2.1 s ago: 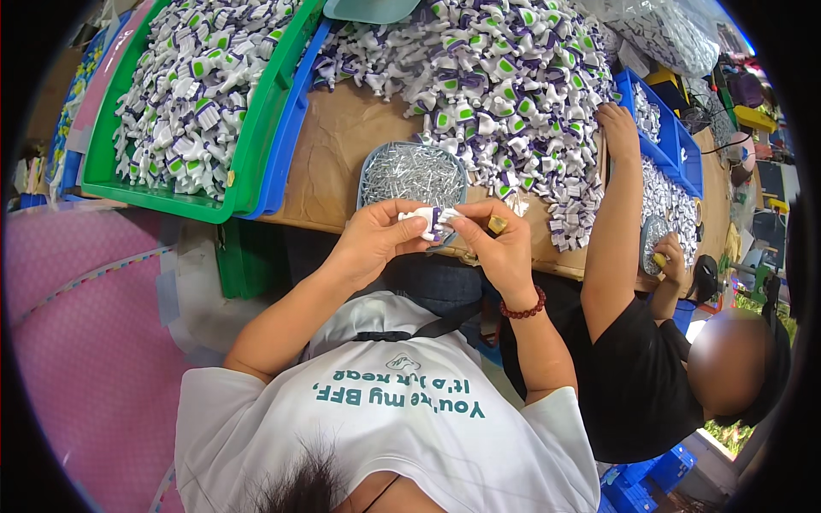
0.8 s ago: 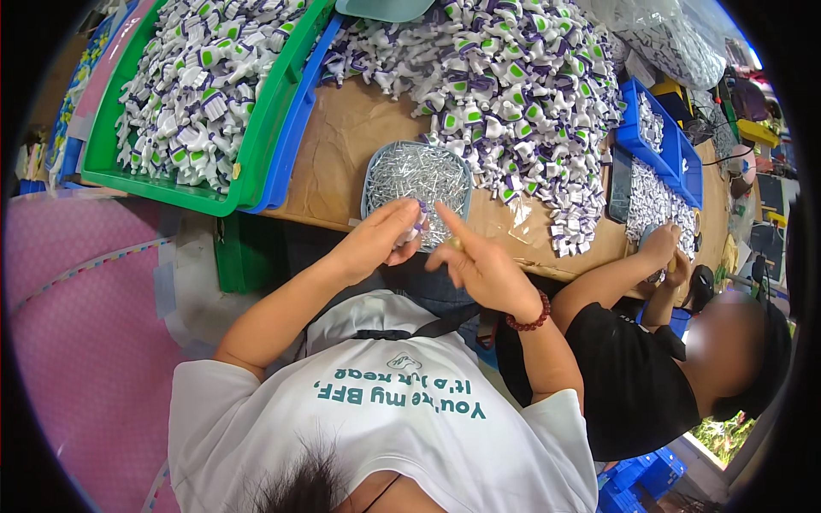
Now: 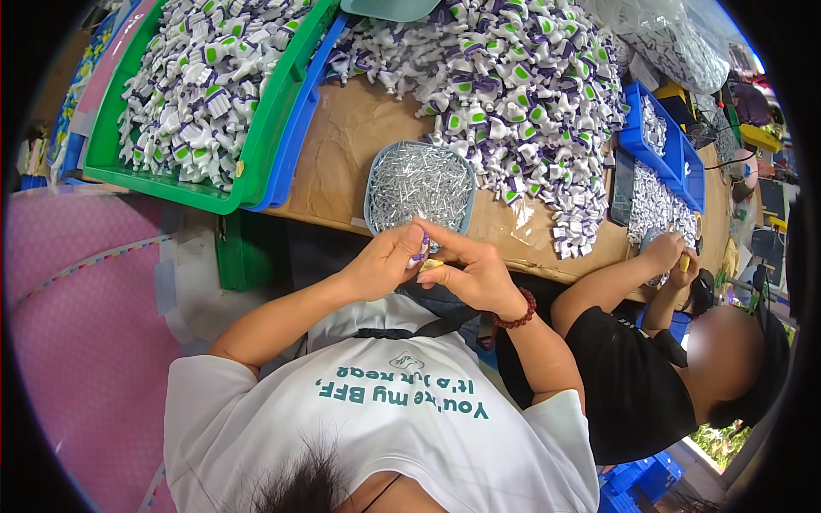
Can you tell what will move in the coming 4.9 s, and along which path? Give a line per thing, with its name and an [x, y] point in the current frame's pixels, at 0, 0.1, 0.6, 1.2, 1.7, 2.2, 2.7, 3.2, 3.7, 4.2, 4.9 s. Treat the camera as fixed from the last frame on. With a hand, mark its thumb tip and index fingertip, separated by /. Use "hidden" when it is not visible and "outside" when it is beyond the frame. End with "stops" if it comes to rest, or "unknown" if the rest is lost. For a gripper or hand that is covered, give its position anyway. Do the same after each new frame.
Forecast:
yellow-handled hand tool: [434, 263] [432, 264] [425, 244] [446, 210] [455, 204] [479, 203] [472, 216] [480, 211] [492, 203] [500, 198] [485, 223]
white and purple toy torso: hidden hidden hidden hidden [429, 105] [410, 188] [424, 199] [426, 205] [422, 198] [425, 212] [434, 213]
left hand: [414, 229]/[421, 264] [415, 233]/[421, 268] [404, 211]/[414, 249] [450, 128]/[452, 107] [425, 117]/[431, 103] [419, 201]/[422, 183] [422, 200]/[428, 188] [428, 213]/[431, 195] [419, 198]/[429, 187] [425, 212]/[430, 201] [427, 210]/[433, 206]
right hand: [425, 277]/[418, 224] [424, 278]/[415, 227] [416, 257]/[411, 215] [450, 217]/[452, 206] [449, 210]/[452, 204] [449, 212]/[453, 210] [444, 220]/[443, 211] [442, 216]/[455, 203] [509, 200]/[513, 196] [503, 202]/[508, 200] [464, 220]/[462, 209]

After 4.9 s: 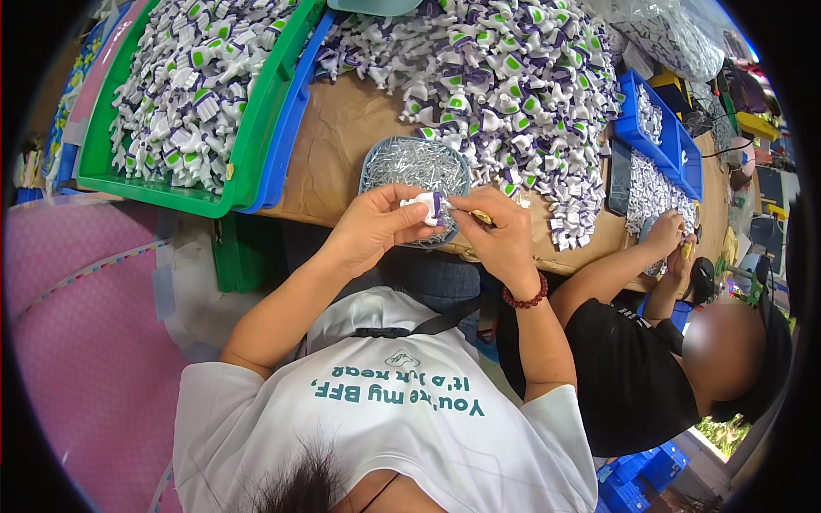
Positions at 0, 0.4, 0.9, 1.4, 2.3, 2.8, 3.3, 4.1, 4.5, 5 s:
yellow-handled hand tool: [481, 217] [477, 232] [468, 222] [455, 236] [554, 200] [560, 199] [511, 207] [529, 218] [523, 213] [505, 210]
small white plastic toy part: [450, 205] [446, 211] hidden hidden [448, 214] [445, 216] [449, 218] [449, 217] [455, 223] hidden
small white plastic toy part: hidden hidden hidden hidden hidden hidden hidden [518, 207] [491, 199] [461, 204]
left hand: [421, 205]/[427, 201] [418, 208]/[428, 209] [430, 225]/[434, 199] [427, 226]/[433, 209] [424, 208]/[435, 200] [419, 209]/[432, 203] [423, 209]/[436, 203] stops
right hand: [460, 215]/[456, 203] [459, 222]/[457, 213] [458, 223]/[452, 208] [458, 233]/[447, 215] [557, 202]/[557, 193] [548, 195]/[552, 189] [506, 204]/[511, 194] [523, 216]/[526, 208] [498, 209]/[494, 199] [468, 213]/[469, 201]

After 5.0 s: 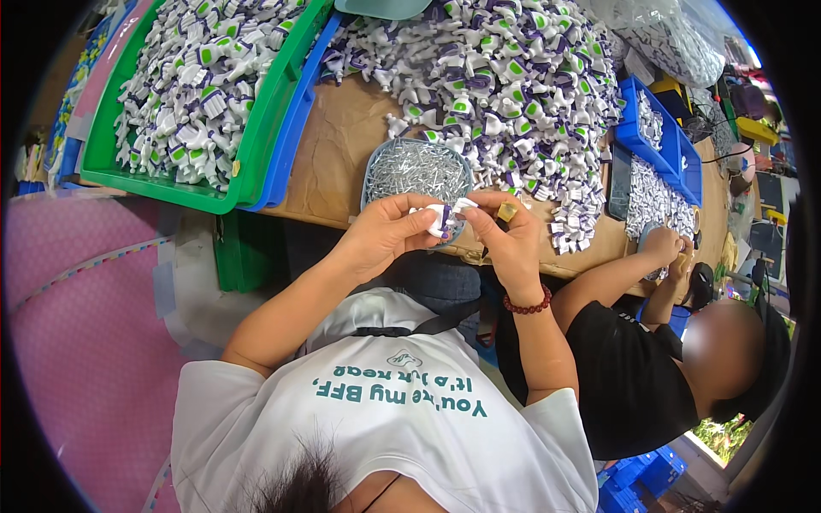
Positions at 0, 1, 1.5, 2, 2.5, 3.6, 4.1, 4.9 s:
yellow-handled hand tool: [507, 212] [490, 226] [471, 224] [435, 249] [427, 251] [444, 192] [477, 210] [463, 223]
white and purple toy torso: [436, 219] [431, 225] [430, 232] [424, 232] [420, 243] hidden hidden hidden
white and purple toy torso: [396, 126] [396, 126] [396, 126] [396, 126] [396, 126] [388, 120] [415, 189] [420, 209]
small white plastic toy part: [463, 205] [447, 223] hidden hidden hidden hidden hidden hidden
left hand: [430, 211]/[441, 209] [430, 221]/[436, 213] [430, 240]/[434, 232] [419, 205]/[430, 238] [417, 226]/[422, 258] [384, 125]/[387, 112] [408, 191]/[421, 182] [421, 210]/[428, 197]
right hand: [470, 215]/[471, 202] [459, 229]/[457, 220] [452, 225]/[449, 212] [434, 259]/[430, 212] [422, 261]/[417, 220] [453, 194]/[452, 188] [446, 217]/[452, 190] [440, 227]/[451, 181]

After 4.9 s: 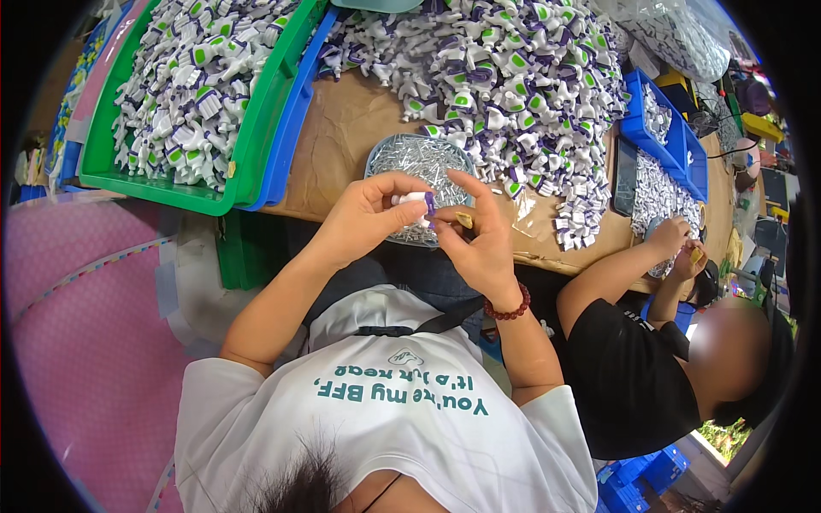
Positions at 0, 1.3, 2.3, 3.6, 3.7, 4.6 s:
yellow-handled hand tool: [464, 221] [508, 207] hidden [508, 216] [505, 218] [477, 199]
white and purple toy torso: [419, 206] [435, 211] [426, 216] [436, 215] [434, 215] [423, 222]
small white plastic toy part: hidden [465, 201] [446, 226] [453, 225] [451, 225] hidden
left hand: [421, 208]/[428, 194] [430, 208]/[438, 202] [422, 215]/[428, 206] [426, 211]/[434, 207] [425, 212]/[432, 207] [424, 221]/[431, 228]
right hand: [441, 225]/[452, 177] [466, 210]/[469, 200] [494, 220]/[491, 212] [466, 217]/[470, 206] [464, 221]/[466, 212] [465, 219]/[465, 182]

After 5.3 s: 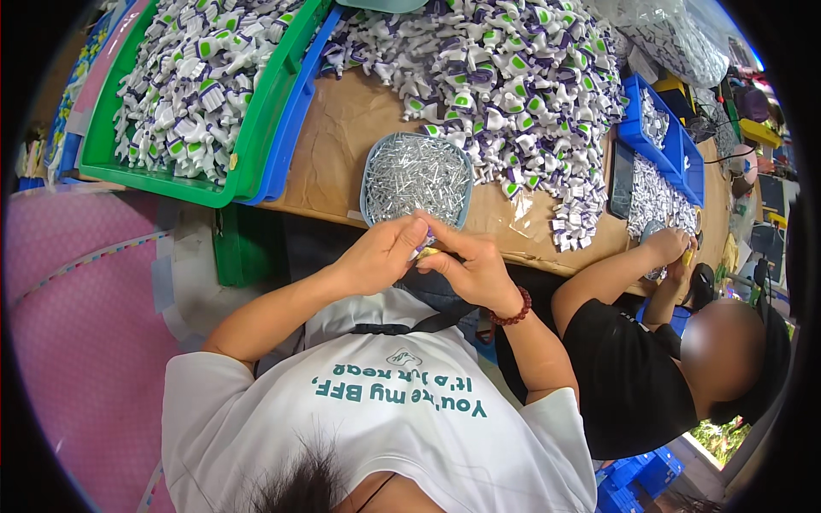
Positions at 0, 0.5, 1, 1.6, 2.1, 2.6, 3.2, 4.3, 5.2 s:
yellow-handled hand tool: [430, 253] [458, 205] [456, 203] [455, 201] [488, 196] [478, 219] [475, 221] [495, 190] [473, 236]
white and purple toy torso: hidden hidden hidden hidden [396, 153] [424, 193] [422, 196] [416, 198] [430, 210]
left hand: [423, 224]/[426, 251] [199, 43]/[245, 3] [479, 161]/[481, 157] [494, 144]/[498, 139] [395, 159]/[398, 142] [423, 198]/[427, 179] [422, 201]/[425, 183] [414, 199]/[420, 188] [423, 206]/[432, 204]
right hand: [422, 262]/[421, 216] [452, 215]/[446, 193] [446, 218]/[445, 206] [448, 205]/[453, 198] [457, 193]/[456, 192] [446, 209]/[439, 204] [444, 210]/[442, 204] [492, 190]/[493, 181] [464, 220]/[457, 209]

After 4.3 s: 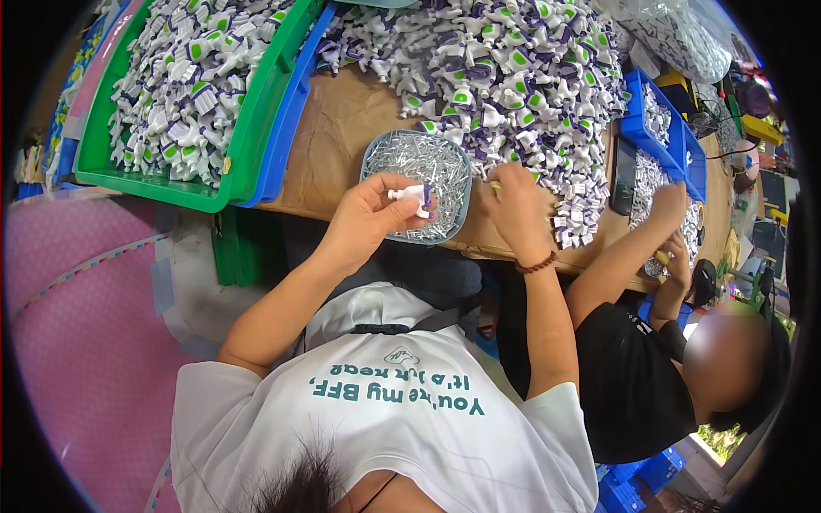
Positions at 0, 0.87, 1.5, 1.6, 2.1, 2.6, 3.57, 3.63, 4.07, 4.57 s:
yellow-handled hand tool: [494, 187] [472, 236] [470, 235] [467, 240] [457, 249] [557, 212] [507, 221] [505, 223] [493, 225] [473, 208]
white and purple toy torso: [413, 199] [427, 210] [436, 209] [435, 211] [434, 212] [433, 216] [431, 210] [431, 212] [429, 219] [419, 209]
left hand: [411, 199]/[417, 188] [420, 206]/[429, 204] [433, 233]/[444, 217] [432, 232]/[442, 221] [427, 210]/[437, 200] [433, 215]/[444, 204] [422, 202]/[432, 201] [423, 204]/[432, 201] [431, 226]/[431, 211] [420, 208]/[428, 217]
right hand: [491, 188]/[492, 178] [462, 220]/[454, 209] [462, 229]/[453, 213] [465, 231]/[452, 214] [461, 233]/[449, 215] [562, 217]/[562, 208] [463, 216]/[462, 206] [461, 219]/[460, 208] [456, 221]/[452, 211] [456, 218]/[461, 171]

